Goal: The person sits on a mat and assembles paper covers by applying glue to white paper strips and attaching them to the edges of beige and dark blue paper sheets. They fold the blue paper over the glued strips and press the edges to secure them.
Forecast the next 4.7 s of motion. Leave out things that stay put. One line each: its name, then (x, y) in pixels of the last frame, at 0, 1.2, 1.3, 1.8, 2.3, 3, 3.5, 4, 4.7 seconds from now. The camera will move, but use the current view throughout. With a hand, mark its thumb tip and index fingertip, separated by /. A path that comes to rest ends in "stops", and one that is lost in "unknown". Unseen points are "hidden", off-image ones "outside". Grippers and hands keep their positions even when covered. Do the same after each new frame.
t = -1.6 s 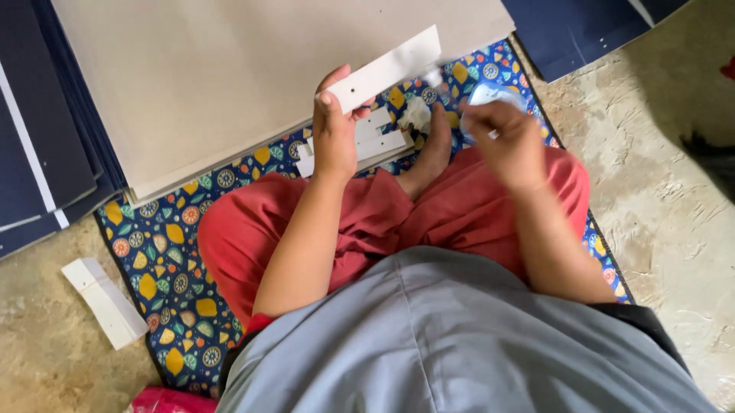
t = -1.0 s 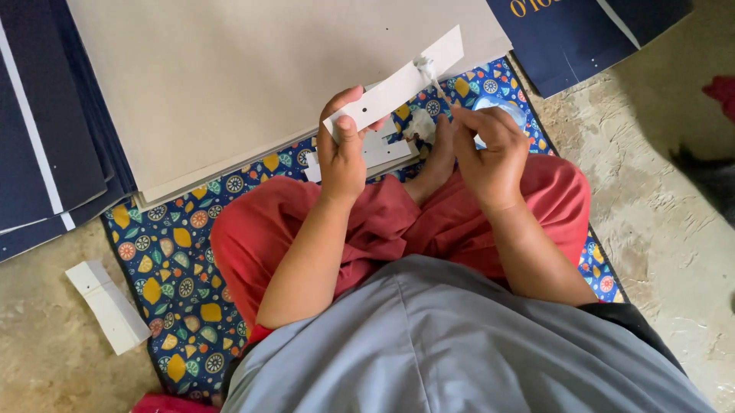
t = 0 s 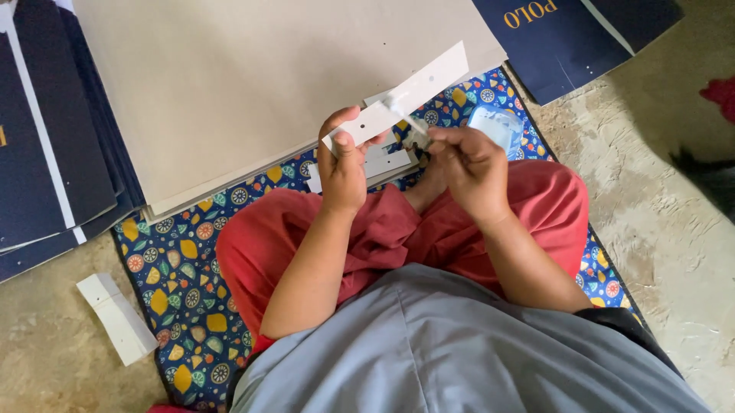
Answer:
glue applicator stick: (410, 120) (396, 127) (396, 128) (436, 98) (425, 103) (397, 125) (399, 138) (408, 131) (417, 122)
right hand: (439, 145)/(431, 137) (424, 146)/(417, 139) (423, 147)/(416, 140) (465, 125)/(457, 119) (454, 127)/(445, 122) (426, 148)/(419, 144) (434, 154)/(425, 147) (449, 148)/(436, 144) (449, 141)/(441, 136)

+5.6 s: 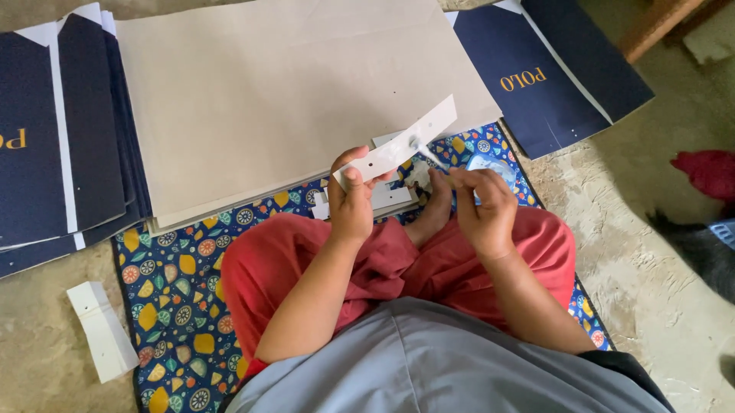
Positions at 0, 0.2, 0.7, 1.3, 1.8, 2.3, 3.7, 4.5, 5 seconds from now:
white paper strip with holes: (399, 148) (403, 145) (386, 143) (389, 141) (380, 143) (309, 156) (262, 154) (220, 176) (190, 185)
glue applicator stick: (431, 156) (412, 170) (507, 142) hidden hidden hidden hidden hidden hidden
large beige paper sheet: (299, 103) (299, 103) (299, 103) (299, 103) (299, 103) (299, 103) (299, 103) (223, 139) (248, 143)
left hand: (349, 170)/(365, 149) (351, 170)/(366, 149) (338, 163)/(348, 144) (332, 151)/(347, 139) (331, 152)/(347, 139) (259, 169)/(271, 147) (216, 220)/(212, 216) (219, 218)/(178, 231) (226, 232)/(225, 226)
right hand: (461, 180)/(450, 176) (448, 188)/(437, 181) (509, 167)/(503, 159) (523, 203)/(523, 201) (495, 148)/(492, 136) (370, 143)/(365, 151) (296, 179)/(294, 168) (244, 189)/(243, 177) (207, 193)/(205, 182)

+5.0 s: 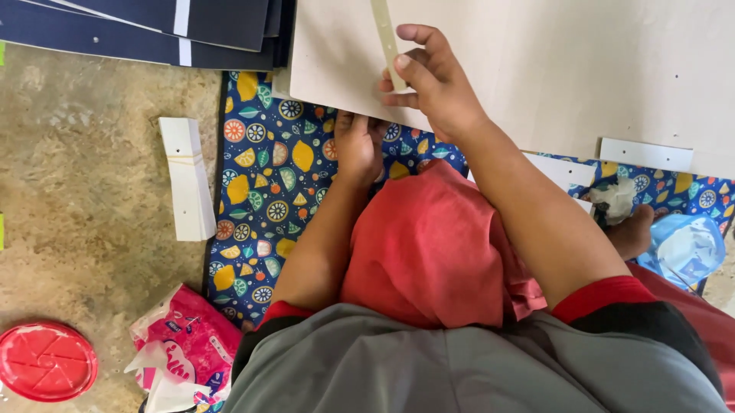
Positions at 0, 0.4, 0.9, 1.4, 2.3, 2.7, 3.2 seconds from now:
white paper strip with holes: (384, 25) (362, 27) (377, 26) (394, 29) (471, 36) (475, 47) (421, 45)
large beige paper sheet: (534, 48) (532, 46) (532, 49) (531, 51) (544, 60) (517, 64) (514, 64)
left hand: (365, 104)/(365, 90) (372, 107)/(362, 87) (378, 110)/(375, 93) (378, 110)/(378, 95) (400, 129)/(404, 110) (400, 126)/(411, 116) (409, 128)/(411, 112)
right hand: (399, 63)/(402, 32) (381, 70)/(386, 31) (390, 60)/(392, 30) (401, 65)/(402, 34) (479, 63)/(478, 40) (485, 83)/(477, 68) (439, 87)/(440, 58)

